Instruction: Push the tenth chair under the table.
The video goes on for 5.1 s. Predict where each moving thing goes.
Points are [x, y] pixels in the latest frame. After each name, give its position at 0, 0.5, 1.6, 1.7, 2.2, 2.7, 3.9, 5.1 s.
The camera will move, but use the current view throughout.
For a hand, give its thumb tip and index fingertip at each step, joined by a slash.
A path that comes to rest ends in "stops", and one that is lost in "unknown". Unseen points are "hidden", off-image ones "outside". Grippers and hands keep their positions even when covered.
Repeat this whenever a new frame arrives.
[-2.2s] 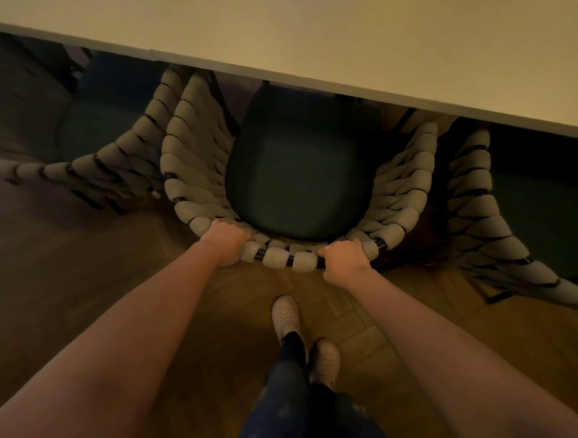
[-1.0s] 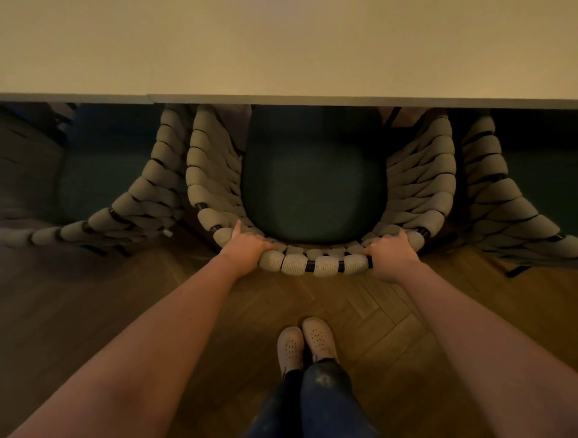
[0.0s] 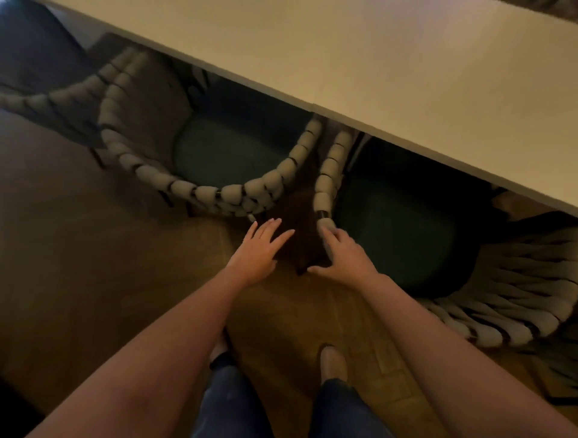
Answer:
woven chair with gray-brown cushion: [50, 63] [50, 63] [48, 58] [51, 59] [39, 68] [19, 83] [39, 54] [51, 63]
left hand: [275, 258]/[292, 225] [72, 209]/[81, 175] outside/[0, 90] outside outside outside outside outside
right hand: [308, 266]/[323, 223] [113, 181]/[124, 145] [5, 111]/[22, 93] [15, 113]/[29, 99] [14, 120]/[21, 115] outside outside outside

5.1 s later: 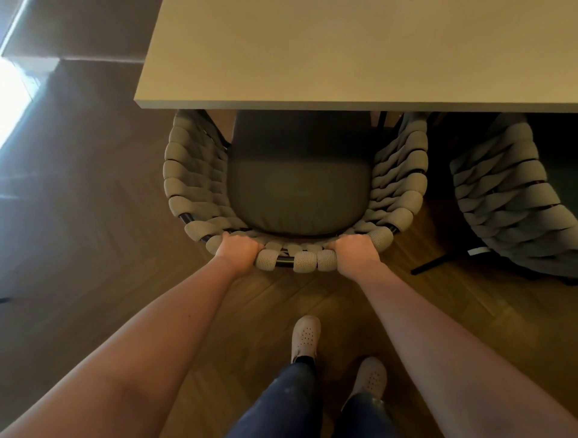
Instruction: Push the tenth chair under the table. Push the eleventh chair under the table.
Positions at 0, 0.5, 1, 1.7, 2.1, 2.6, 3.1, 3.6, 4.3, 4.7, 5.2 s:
woven chair with green cushion: [537, 190] [537, 190] [537, 190] [537, 190] [553, 188] [554, 199] [540, 210] [530, 192] stops
left hand: [250, 259]/[258, 253] [273, 277]/[282, 240] [427, 273]/[444, 225] outside outside outside outside outside outside outside outside
right hand: [338, 255]/[327, 249] [336, 263]/[321, 235] [464, 273]/[473, 221] outside outside outside outside outside outside outside outside

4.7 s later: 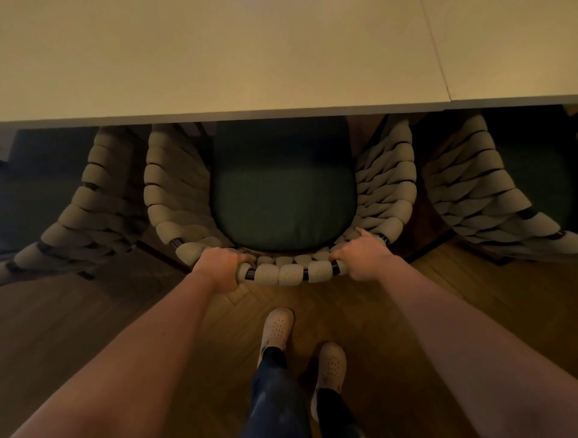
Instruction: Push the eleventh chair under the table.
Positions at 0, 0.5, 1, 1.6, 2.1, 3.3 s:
woven chair with green cushion: [524, 176] [524, 176] [524, 176] [544, 179] stops
left hand: [242, 272]/[257, 256] [245, 280]/[259, 259] [425, 259]/[423, 236] outside outside outside
right hand: [345, 267]/[331, 264] [349, 268]/[326, 249] [462, 254]/[471, 210] outside outside outside

